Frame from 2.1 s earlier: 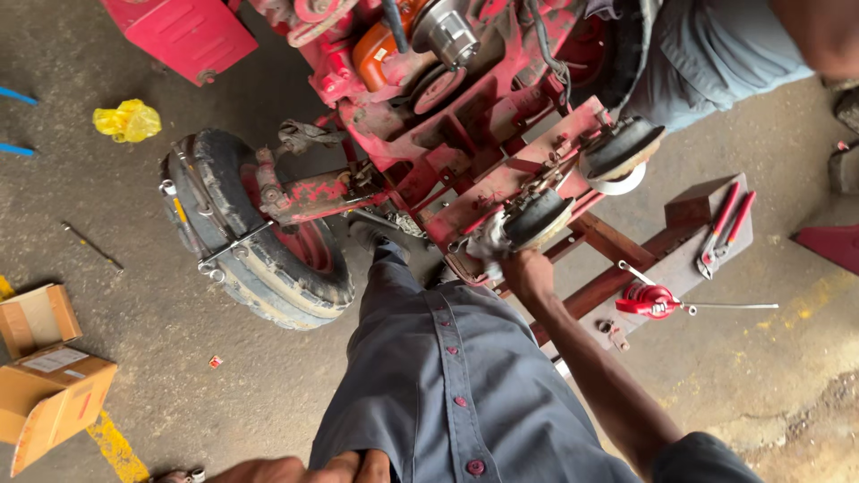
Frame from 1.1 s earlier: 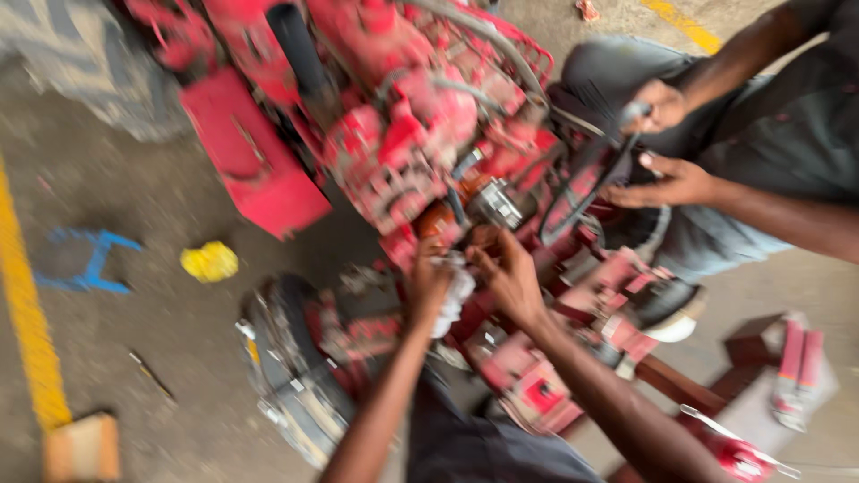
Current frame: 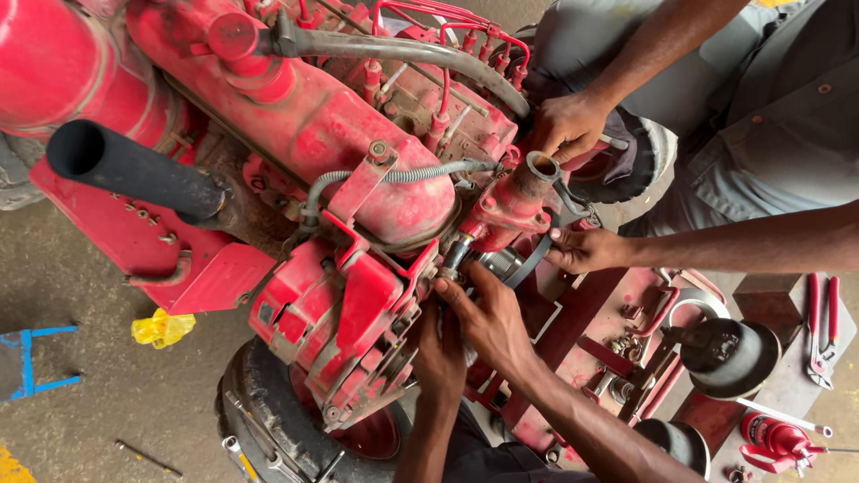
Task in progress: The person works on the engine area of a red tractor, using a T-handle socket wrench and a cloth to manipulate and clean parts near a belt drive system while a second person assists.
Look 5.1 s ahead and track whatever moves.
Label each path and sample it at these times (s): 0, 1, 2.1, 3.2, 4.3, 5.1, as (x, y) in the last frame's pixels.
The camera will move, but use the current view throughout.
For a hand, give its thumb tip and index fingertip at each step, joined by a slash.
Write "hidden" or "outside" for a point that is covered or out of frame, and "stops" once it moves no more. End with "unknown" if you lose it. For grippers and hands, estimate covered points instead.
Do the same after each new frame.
right hand: (443, 283)/(453, 281) (440, 273)/(447, 276) (451, 267)/(452, 265) (458, 264)/(477, 257) (446, 289)/(447, 272) (441, 259)/(441, 274)

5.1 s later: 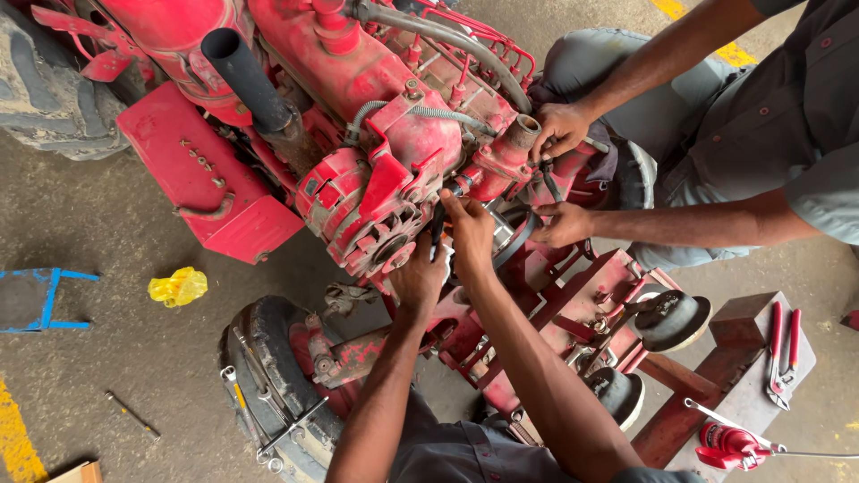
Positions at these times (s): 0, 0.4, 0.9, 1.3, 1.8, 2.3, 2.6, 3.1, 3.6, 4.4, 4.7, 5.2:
white cloth rag: (440, 256) (432, 251) (432, 265) (431, 257) (439, 288) (483, 358) (470, 396) (521, 437) (561, 438) (564, 394) (537, 410) (537, 410)
small metal hose clamp: (686, 462) (686, 462) (686, 462) (686, 462) (686, 462) (686, 462) (686, 462) (686, 462) (686, 462) (680, 456) (571, 456) (442, 338)
left hand: (441, 241)/(429, 232) (428, 233)/(412, 226) (434, 238)/(421, 221) (425, 237)/(419, 234) (427, 261)/(425, 247) (476, 335)/(484, 320) (473, 363)/(477, 362) (538, 406)/(533, 422) (578, 428)/(572, 410) (572, 413)/(570, 389) (562, 437)/(571, 434) (430, 340)/(435, 321)
right hand: (446, 193)/(444, 211) (448, 195)/(440, 208) (430, 210)/(442, 220) (441, 213)/(443, 217) (451, 229)/(451, 220) (489, 354)/(489, 341) (539, 459)/(528, 451) (596, 377)/(602, 360) (630, 409)/(631, 402) (663, 441)/(666, 437) (571, 470)/(581, 441) (447, 350)/(458, 332)

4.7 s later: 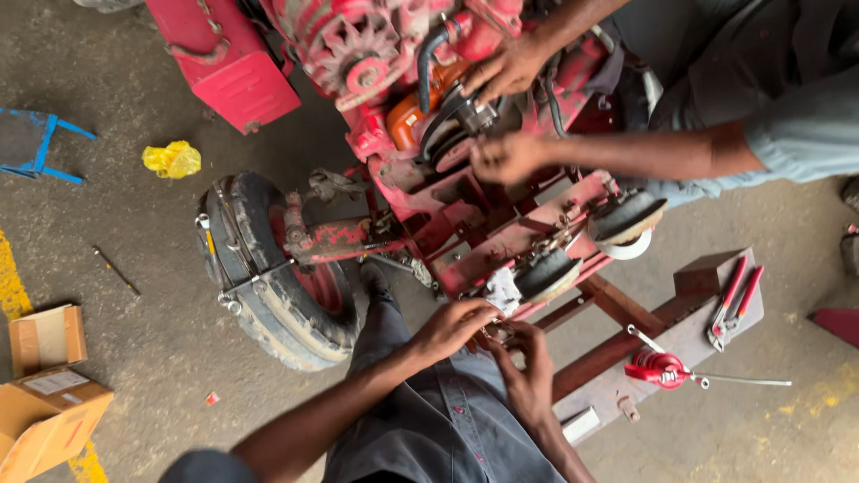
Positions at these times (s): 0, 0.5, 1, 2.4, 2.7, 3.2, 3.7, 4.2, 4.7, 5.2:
small metal hose clamp: (495, 330) (394, 200) (387, 164) (395, 143) (399, 140) (403, 140) (403, 133) hidden hidden hidden
left hand: (491, 313)/(501, 316) (383, 206)/(392, 194) (373, 164)/(384, 160) (394, 152)/(399, 142) (394, 147)/(398, 146) (412, 155)/(410, 144) (409, 148)/(404, 138) (408, 135)/(399, 123) (411, 147)/(403, 134) (400, 141)/(393, 131)
right hand: (495, 347)/(510, 325) (396, 213)/(409, 200) (400, 123)/(408, 113) (400, 134)/(404, 132) (399, 136)/(400, 131) (404, 131)/(405, 117) (399, 129)/(400, 121) (403, 124)/(403, 115) (401, 119)/(405, 109) (396, 115)/(407, 116)

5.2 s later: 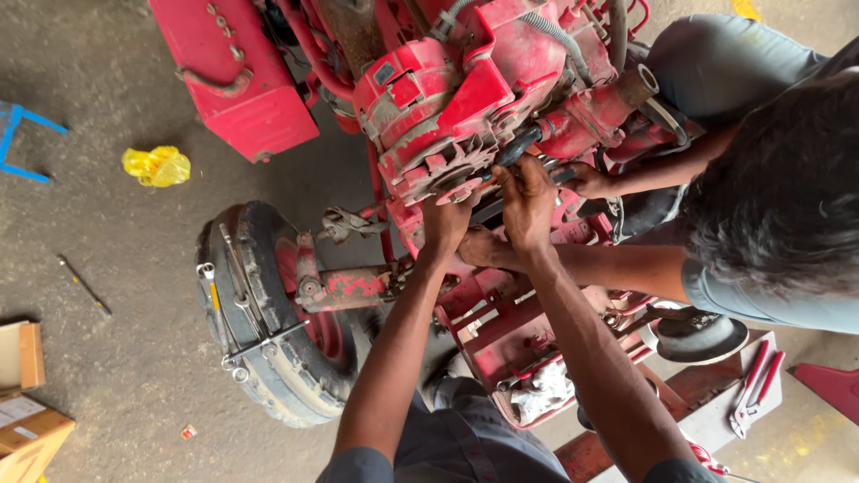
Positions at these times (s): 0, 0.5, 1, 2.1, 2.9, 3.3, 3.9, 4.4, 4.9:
left hand: (477, 186)/(471, 174) (469, 195)/(462, 206) (484, 194)/(484, 178) (463, 176)/(461, 168) (465, 160)/(459, 149) (459, 176)/(459, 159) (470, 177)/(471, 163) (478, 169)/(481, 162) (476, 159)/(472, 137)
right hand: (496, 168)/(508, 170) (498, 165)/(511, 167) (495, 165)/(516, 146) (497, 161)/(508, 158) (497, 157)/(504, 149) (498, 168)/(510, 154) (514, 154)/(509, 142) (495, 154)/(501, 149) (495, 157)/(505, 143)

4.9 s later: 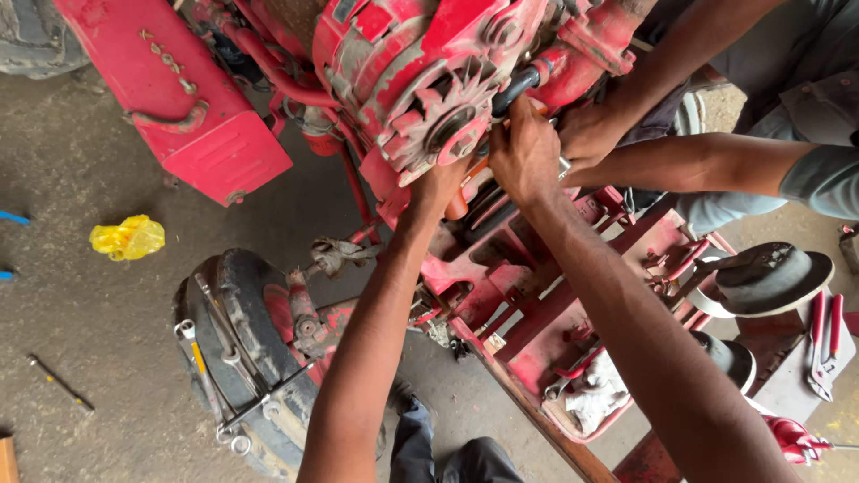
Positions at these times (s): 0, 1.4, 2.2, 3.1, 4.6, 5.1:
left hand: (474, 136)/(465, 112) (456, 139)/(474, 107) (470, 124)/(466, 86) (470, 146)/(480, 123) (484, 140)/(471, 123) (483, 133)/(489, 106)
right hand: (498, 120)/(506, 102) (494, 135)/(500, 113) (496, 121)/(501, 106) (496, 130)/(496, 100) (500, 136)/(494, 128) (492, 126)/(499, 121)

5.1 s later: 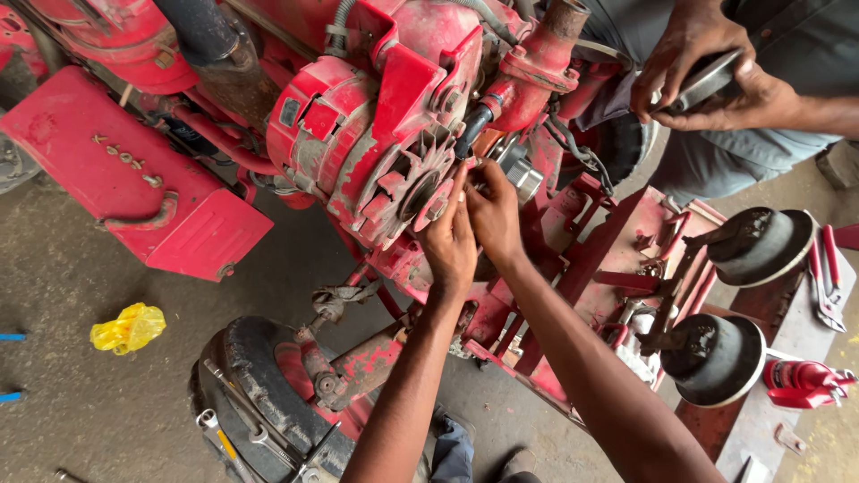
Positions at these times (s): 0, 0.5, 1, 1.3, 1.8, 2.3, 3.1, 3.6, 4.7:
left hand: (457, 193)/(458, 165) (452, 185)/(445, 186) (446, 175)/(437, 158) (442, 178)/(435, 174) (459, 181)/(452, 163) (453, 186)/(441, 170) (447, 174)/(403, 171) (437, 166)/(421, 154) (451, 197)/(442, 174)
right hand: (465, 175)/(470, 167) (457, 189)/(464, 163) (457, 181)/(450, 159) (455, 178)/(452, 149) (463, 194)/(470, 157) (465, 183)/(473, 170) (456, 180)/(457, 153) (482, 188)/(474, 166) (455, 174)/(463, 160)

